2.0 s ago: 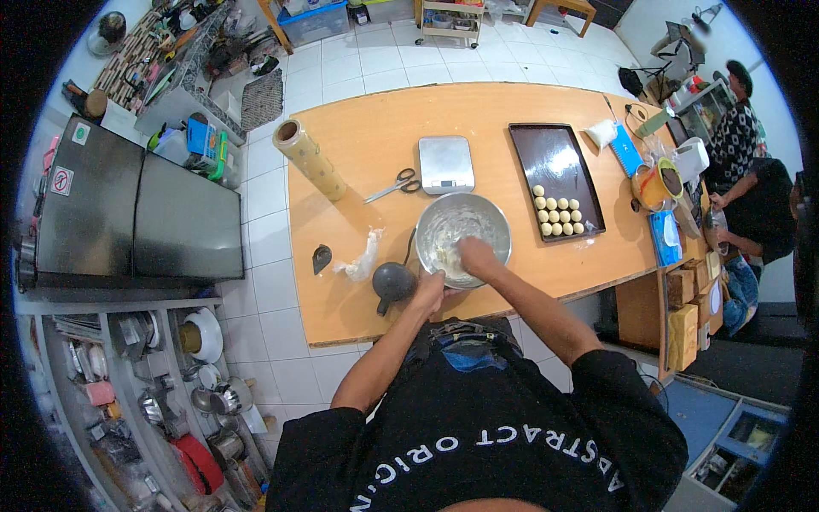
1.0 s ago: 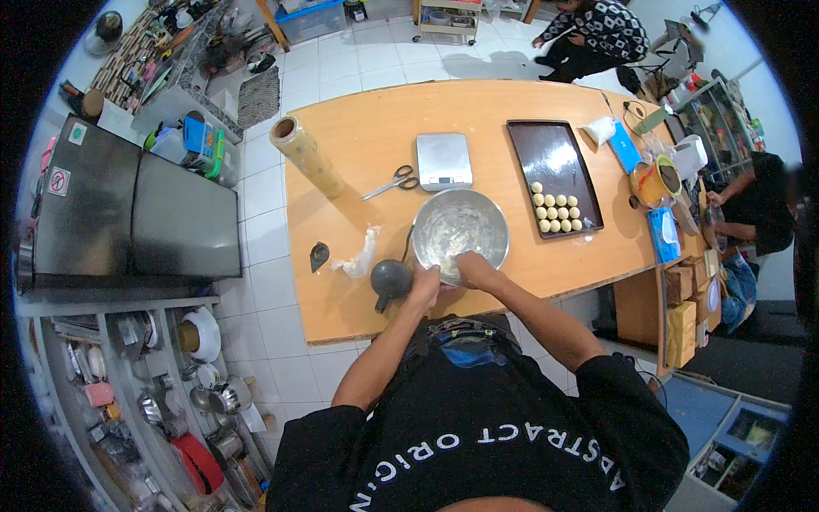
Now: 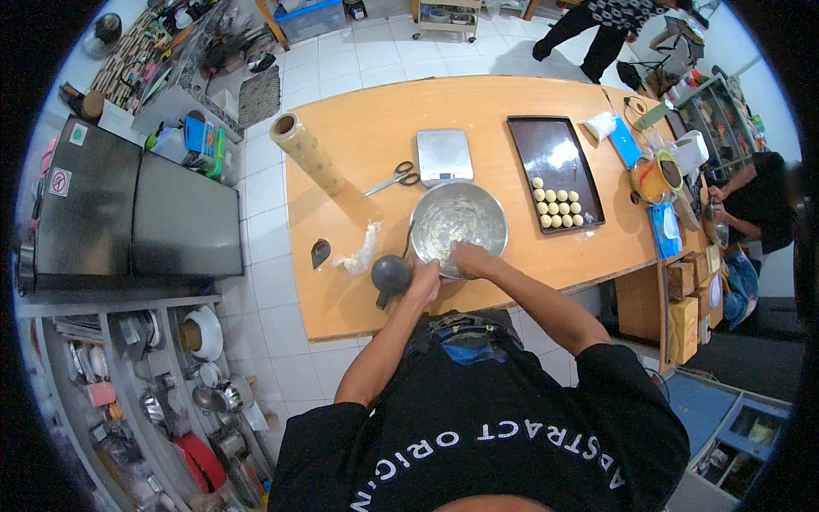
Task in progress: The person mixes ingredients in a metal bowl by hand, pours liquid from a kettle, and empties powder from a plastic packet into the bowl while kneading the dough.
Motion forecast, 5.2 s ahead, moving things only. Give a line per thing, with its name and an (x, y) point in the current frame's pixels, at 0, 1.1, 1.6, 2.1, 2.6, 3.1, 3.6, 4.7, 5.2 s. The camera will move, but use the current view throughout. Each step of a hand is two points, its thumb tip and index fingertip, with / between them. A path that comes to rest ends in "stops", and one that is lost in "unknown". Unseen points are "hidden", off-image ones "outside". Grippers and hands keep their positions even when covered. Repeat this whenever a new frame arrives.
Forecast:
clear plastic packet of white powder: (361, 255) (361, 255) (361, 255) (361, 255) (361, 255) (361, 255) (361, 255) (422, 252) (448, 243)
left hand: (438, 259)/(438, 244) (440, 261)/(436, 243) (441, 262)/(434, 242) (442, 261)/(436, 245) (442, 261)/(433, 247) (443, 263)/(435, 254) (348, 282)/(337, 266) (411, 272)/(408, 256) (429, 263)/(427, 241)
right hand: (463, 265)/(461, 262) (460, 256)/(459, 255) (477, 246)/(476, 241) (468, 238)/(466, 236) (471, 243)/(469, 243) (465, 245)/(459, 238) (469, 247)/(466, 234) (462, 249)/(463, 240) (460, 251)/(459, 238)

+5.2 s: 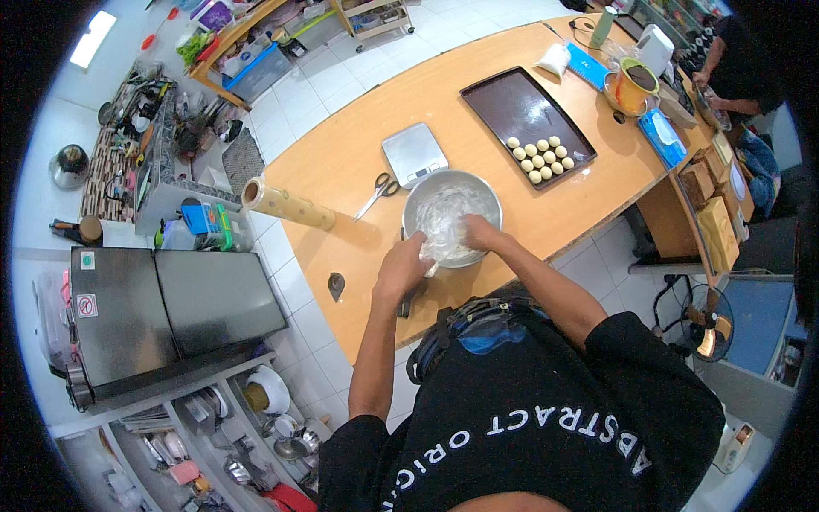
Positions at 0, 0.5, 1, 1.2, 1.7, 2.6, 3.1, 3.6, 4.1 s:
clear plastic packet of white powder: (442, 237) (442, 228) (447, 220) (447, 219) (448, 223) (445, 219) (447, 219) (451, 218) (451, 224)
left hand: (429, 262)/(421, 242) (429, 249)/(425, 231) (434, 232)/(429, 226) (433, 230)/(428, 224) (444, 244)/(435, 220) (424, 229)/(425, 217) (437, 233)/(434, 222) (449, 235)/(440, 210) (435, 235)/(443, 219)

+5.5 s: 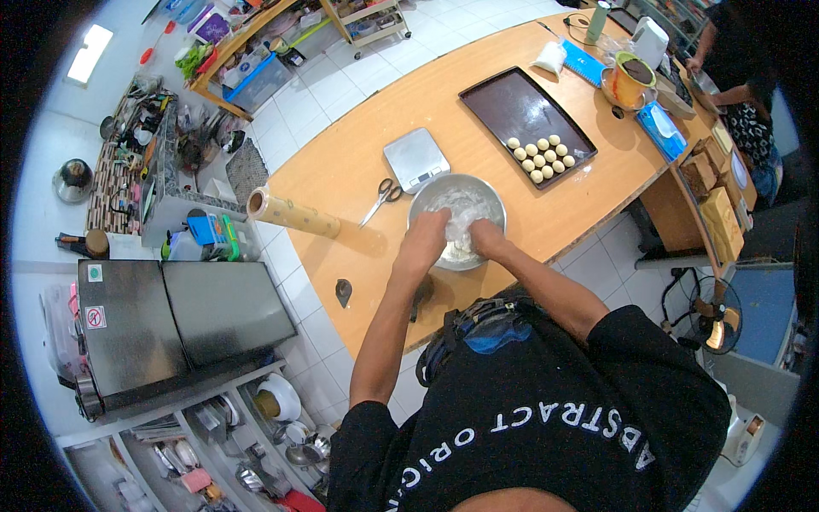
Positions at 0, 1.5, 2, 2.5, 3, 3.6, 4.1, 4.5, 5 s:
clear plastic packet of white powder: (458, 223) (460, 221) (456, 217) (438, 221) (381, 237) (359, 266) (368, 264) stops
pale floury dough: (459, 247) (459, 248) (460, 245) (456, 245) (454, 239) (449, 234) (457, 242) (460, 238) (452, 236)
left hand: (441, 225)/(446, 219) (450, 229)/(450, 220) (442, 226)/(448, 217) (423, 233)/(426, 224) (377, 255)/(368, 240) (367, 273)/(353, 264) (368, 267)/(353, 260) (460, 263)/(466, 269) (450, 255)/(456, 255)
right hand: (479, 240)/(476, 236) (474, 242)/(471, 232) (475, 241)/(468, 233) (465, 240)/(464, 238) (473, 245)/(470, 242) (467, 243)/(465, 242) (470, 231)/(466, 229) (468, 229)/(463, 225) (465, 247)/(457, 240)

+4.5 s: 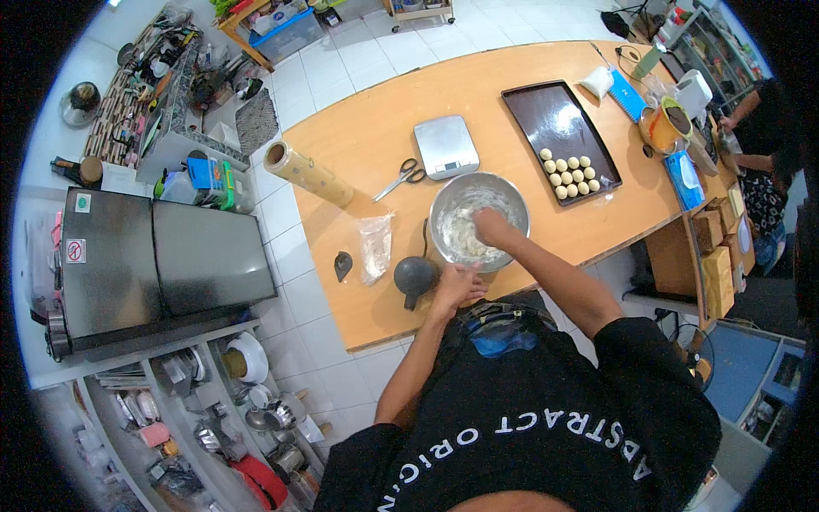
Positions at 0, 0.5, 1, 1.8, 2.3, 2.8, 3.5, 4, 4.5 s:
left hand: (471, 261)/(474, 268) (459, 251)/(464, 251) (462, 255)/(452, 240) (460, 254)/(453, 239) (461, 256)/(451, 247) stops
right hand: (481, 228)/(476, 223) (473, 245)/(466, 237) (498, 242)/(494, 237) (487, 245)/(482, 242) (471, 229)/(470, 227) (477, 240)/(471, 237) (487, 244)/(486, 243) (468, 224)/(467, 221) (481, 244)/(476, 241)

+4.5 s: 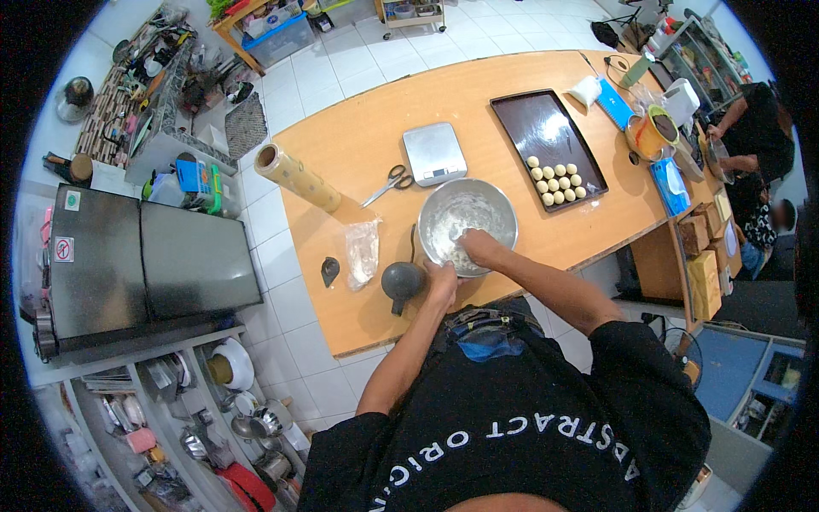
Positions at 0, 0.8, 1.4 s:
right hand: (467, 250)/(463, 247) (481, 248)/(482, 247) (462, 240)/(460, 238)

